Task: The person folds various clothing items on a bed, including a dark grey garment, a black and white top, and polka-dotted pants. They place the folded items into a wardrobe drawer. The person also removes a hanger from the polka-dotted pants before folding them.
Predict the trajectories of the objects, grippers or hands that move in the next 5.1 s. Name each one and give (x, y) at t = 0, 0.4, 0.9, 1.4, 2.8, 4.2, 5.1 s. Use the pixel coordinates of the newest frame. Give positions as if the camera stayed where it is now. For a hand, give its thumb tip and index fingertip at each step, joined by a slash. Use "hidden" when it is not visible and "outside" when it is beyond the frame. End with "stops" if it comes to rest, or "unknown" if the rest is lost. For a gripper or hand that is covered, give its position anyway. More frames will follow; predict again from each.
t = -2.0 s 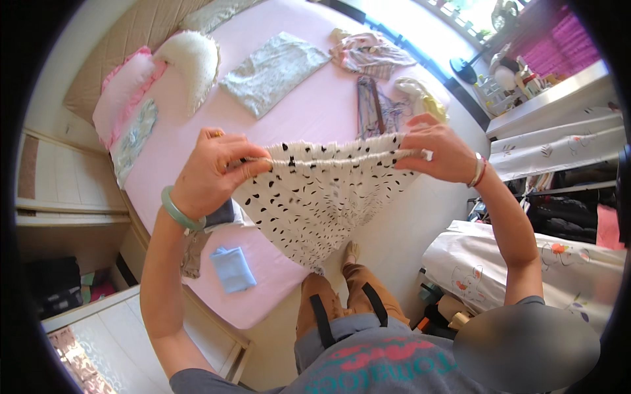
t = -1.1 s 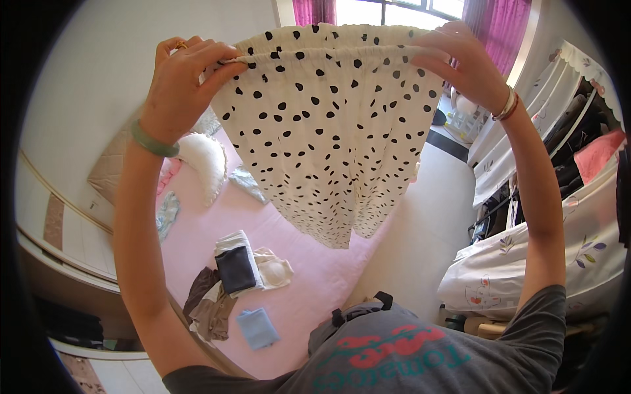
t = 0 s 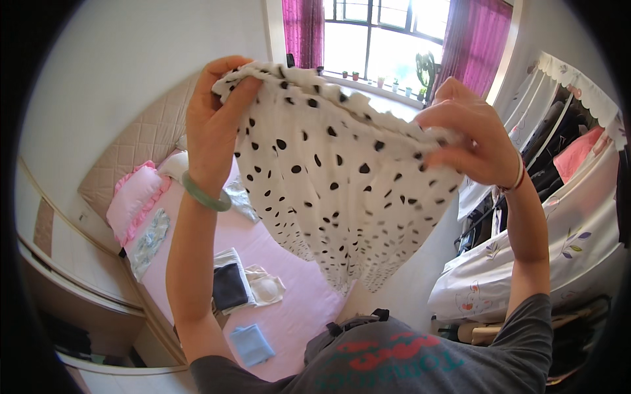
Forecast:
white pants with black polka dots: (340, 177) (355, 207) (369, 186) (395, 173) (419, 212) (351, 254) (340, 246)
left hand: (254, 79)/(253, 66) (356, 67)/(357, 41) (397, 99)/(419, 67) (323, 244)/(333, 245) (331, 236)/(331, 233) (283, 235)/(285, 239) (286, 241)/(275, 233)
right hand: (422, 158)/(413, 129) (416, 191)/(382, 170) (397, 123)/(419, 77) (415, 95)/(438, 80) (502, 146)/(513, 139) (407, 234)/(398, 235) (377, 207)/(376, 213)

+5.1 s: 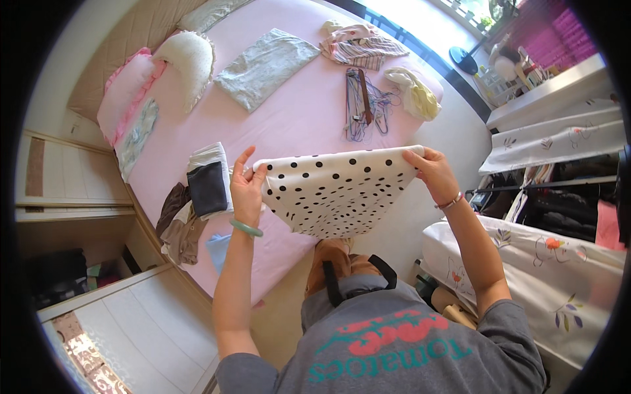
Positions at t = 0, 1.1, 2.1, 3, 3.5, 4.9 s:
white pants with black polka dots: (338, 189) (291, 142) (301, 156) (305, 170) (301, 165) (295, 157)
left hand: (265, 166)/(254, 149) (275, 191)/(269, 182) (283, 153)/(275, 146) (298, 228)/(307, 211) (293, 206)/(295, 207) (289, 200)/(293, 182)
right hand: (406, 150)/(401, 155) (346, 159)/(346, 160) (307, 129)/(303, 118) (363, 182)/(341, 178) (349, 173)/(344, 170) (339, 167)/(324, 162)

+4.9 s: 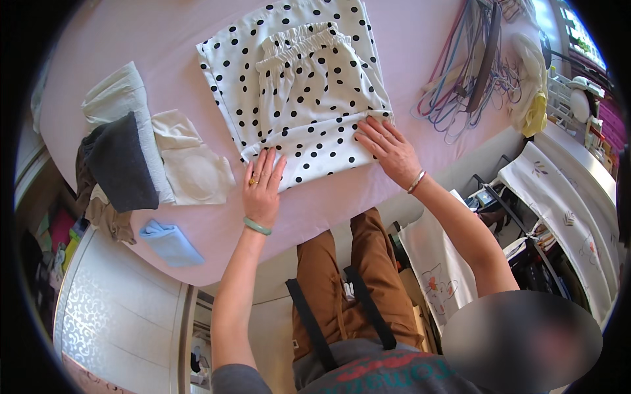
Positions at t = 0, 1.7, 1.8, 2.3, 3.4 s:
white pants with black polka dots: (299, 97) (299, 107) (300, 110) (290, 103) (295, 99)
left hand: (270, 182)/(284, 157) (279, 173)/(295, 152) (278, 179)/(291, 157) (220, 119)/(212, 111) (249, 131)/(218, 112)
right hand: (378, 148)/(356, 131) (377, 142)/(353, 130) (380, 145)/(357, 133) (355, 51)/(361, 49) (367, 37)/(373, 24)

